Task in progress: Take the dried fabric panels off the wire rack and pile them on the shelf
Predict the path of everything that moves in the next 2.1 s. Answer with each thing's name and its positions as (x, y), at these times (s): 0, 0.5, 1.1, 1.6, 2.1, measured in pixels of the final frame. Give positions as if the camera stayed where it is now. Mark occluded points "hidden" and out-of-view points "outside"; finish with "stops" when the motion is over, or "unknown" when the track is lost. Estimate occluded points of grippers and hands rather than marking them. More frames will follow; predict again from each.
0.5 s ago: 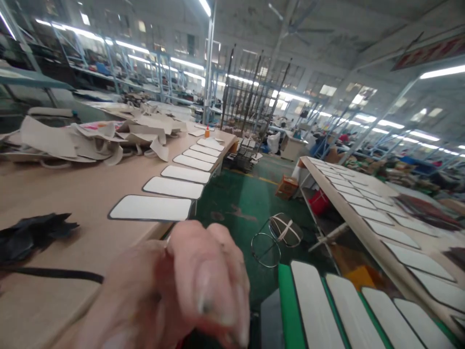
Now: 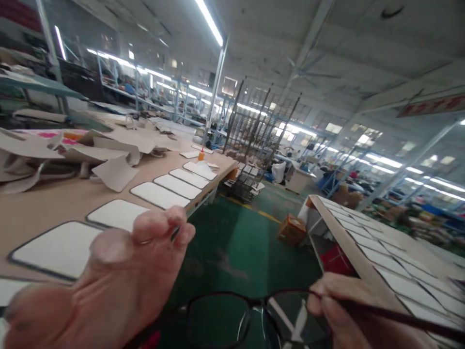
dark-framed eyeglasses: hidden (263, 198) (249, 163) (226, 156) (226, 150)

